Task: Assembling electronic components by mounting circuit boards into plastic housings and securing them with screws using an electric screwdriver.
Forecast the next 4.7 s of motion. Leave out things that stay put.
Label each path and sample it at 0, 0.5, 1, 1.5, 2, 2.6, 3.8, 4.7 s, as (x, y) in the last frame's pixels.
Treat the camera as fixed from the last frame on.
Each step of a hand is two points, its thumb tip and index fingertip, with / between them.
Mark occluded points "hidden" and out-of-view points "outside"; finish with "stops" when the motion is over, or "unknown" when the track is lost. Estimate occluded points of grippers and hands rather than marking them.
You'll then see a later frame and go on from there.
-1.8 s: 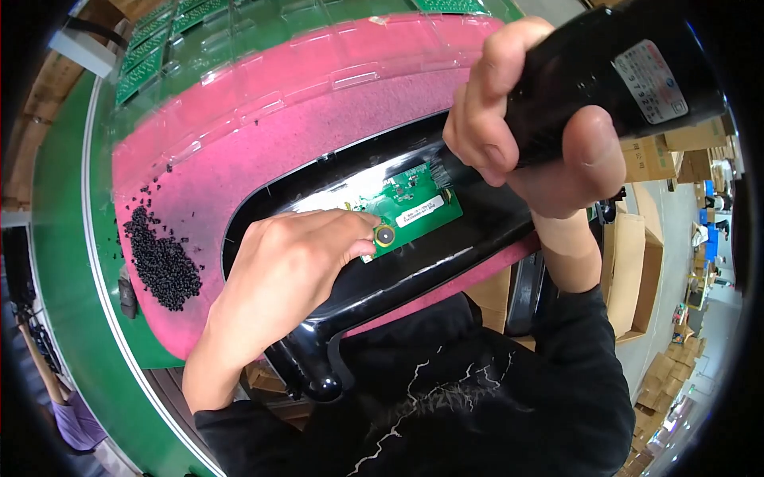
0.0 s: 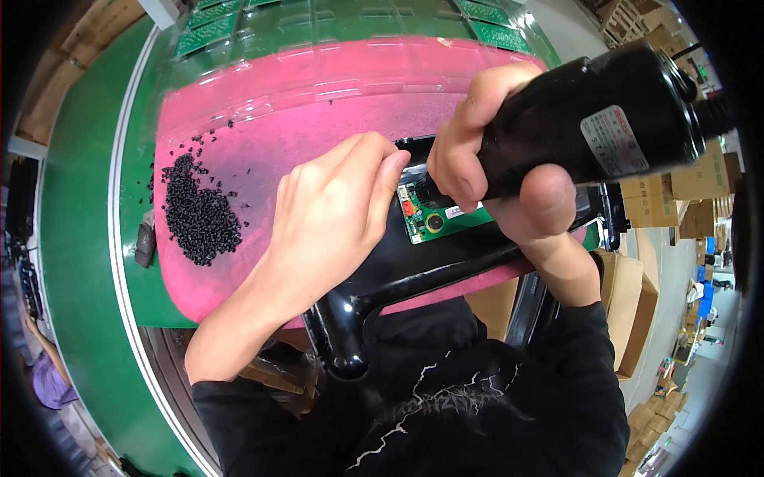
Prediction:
black electric screwdriver: (567, 131) (594, 194) (605, 202) (599, 200) (580, 232) (575, 232) (619, 175) (560, 133)
black plastic housing: (436, 248) (436, 248) (436, 248) (436, 248) (436, 248) (436, 248) (436, 248) (457, 238)
left hand: (402, 160)/(378, 173) (408, 204)/(397, 190) (416, 224)/(416, 194) (409, 212)/(417, 199) (414, 184)/(395, 187) (409, 215)/(404, 202) (403, 252)/(420, 196) (370, 162)/(369, 136)
right hand: (574, 179)/(461, 92) (700, 272)/(623, 138) (702, 295)/(655, 158) (707, 252)/(607, 131) (598, 344)/(530, 203) (618, 359)/(539, 203) (678, 208)/(598, 140) (607, 86)/(578, 82)

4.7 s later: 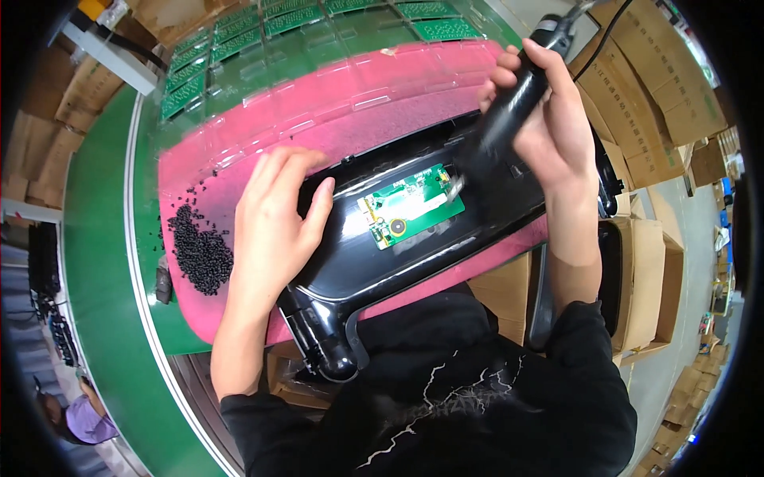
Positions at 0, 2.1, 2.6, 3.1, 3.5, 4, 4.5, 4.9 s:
black electric screwdriver: (511, 107) (475, 85) stops
black plastic housing: (427, 236) (118, 329) (124, 385) stops
green circuit board: (412, 205) (120, 338) (128, 391) stops
black plastic housing: hidden (537, 270) (569, 267) (468, 242) (444, 233) (425, 219) (417, 244) (417, 244)
green circuit board: (445, 30) (445, 30) (445, 30) (445, 30) (445, 29) outside (385, 179) (419, 257)
left hand: (326, 185)/(319, 162) (100, 345)/(94, 340) (176, 210)/(178, 195) (346, 197)/(346, 171) (323, 209)/(324, 191) (305, 194)/(299, 158) (337, 238)/(321, 156) (360, 291)/(373, 219)
right hand: (536, 42)/(508, 50) (522, 288)/(524, 296) (568, 318)/(565, 324) (564, 283)/(582, 271) (473, 41)/(447, 6) (427, 23)/outside (430, 201)/(421, 125) (473, 257)/(472, 223)

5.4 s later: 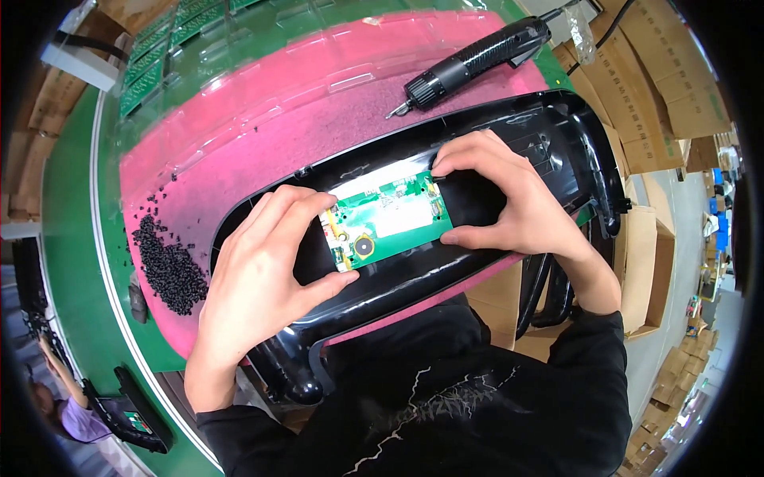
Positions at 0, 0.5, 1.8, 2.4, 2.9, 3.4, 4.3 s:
black electric screwdriver: (475, 62) (475, 62) (478, 31) (451, 155) outside outside (574, 142)
right hand: (453, 232)/(443, 173) (452, 230)/(439, 174) outside (660, 30)/outside unknown

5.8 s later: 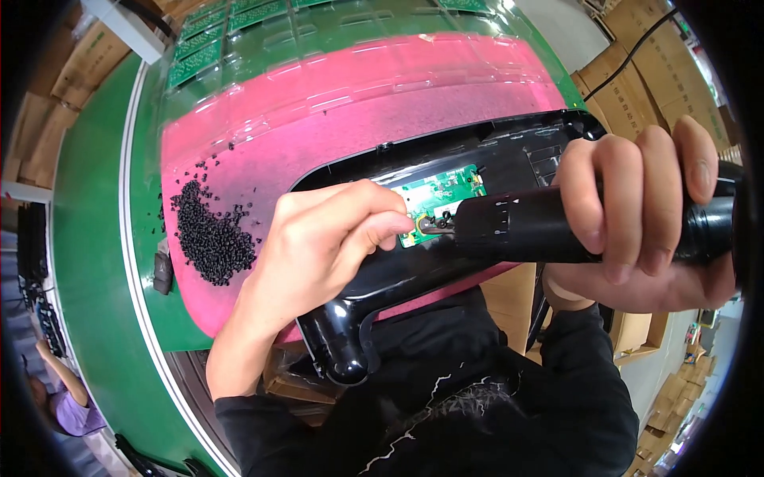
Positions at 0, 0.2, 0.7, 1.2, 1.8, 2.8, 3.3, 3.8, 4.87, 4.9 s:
black electric screwdriver: (573, 223) (582, 228) (572, 240) (554, 125) (517, 93) (581, 189) (615, 195) (618, 160) (587, 113) (586, 113)
left hand: (405, 228)/(394, 221) (408, 235)/(394, 222) (411, 242)/(403, 217) (387, 221)/(370, 206) (381, 207)/(364, 210) (413, 237)/(395, 218) (403, 223)/(399, 208) (396, 225)/(390, 214) (395, 235)/(389, 220) (395, 235)/(389, 220)
right hand: (722, 286)/(695, 183) (714, 316)/(700, 200) (676, 364)/(678, 222) (597, 163)/(460, 94) (468, 135)/(410, 100) unknown

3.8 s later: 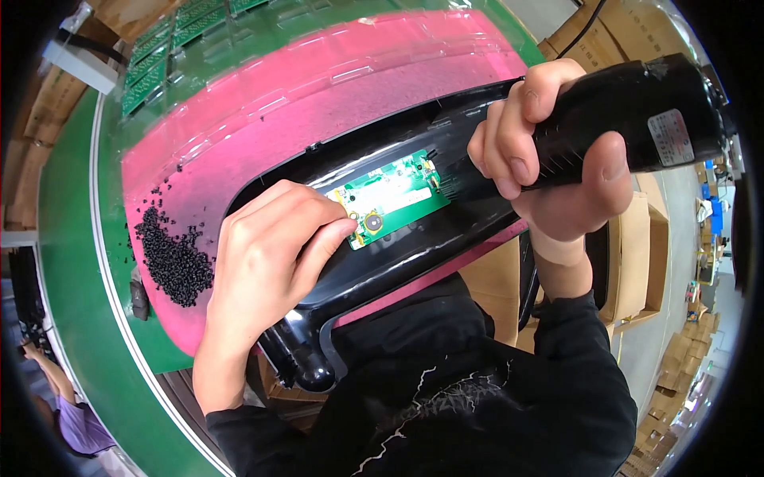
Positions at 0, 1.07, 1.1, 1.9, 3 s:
black electric screwdriver: (579, 129) (541, 76) (540, 76) (538, 223) (496, 140)
left hand: (340, 228)/(331, 219) (343, 238)/(333, 223) (343, 238)/(333, 224) (355, 243)/(344, 230) (292, 185)/(280, 151)
right hand: (631, 142)/(518, 99) (591, 61)/(480, 52) (588, 63)/(478, 52) (657, 367)/(657, 215) (412, 296)/(354, 164)

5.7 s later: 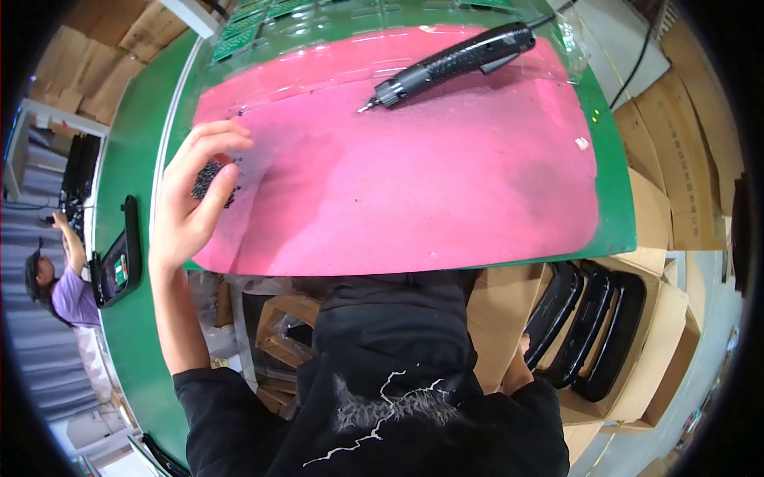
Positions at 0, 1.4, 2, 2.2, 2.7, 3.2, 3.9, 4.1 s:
black plastic housing: (552, 308) (446, 195) (436, 180) stops
green circuit board: hidden (485, 2) outside (380, 88) (395, 150) (413, 199) (405, 157) (407, 160)
left hand: (231, 169)/(246, 146) (319, 144)/(330, 116) (308, 154)/(335, 120) (322, 140)/(308, 65) (352, 188)/(344, 104) (360, 222)/(373, 153) (358, 194)/(358, 136) (357, 198)/(358, 141)
right hand: (510, 327)/(515, 331) (512, 34)/(505, 18) outside (400, 75)/(395, 61) (446, 123)/(453, 106) (467, 190)/(469, 175) (458, 188)/(452, 128) (459, 185)/(455, 129)

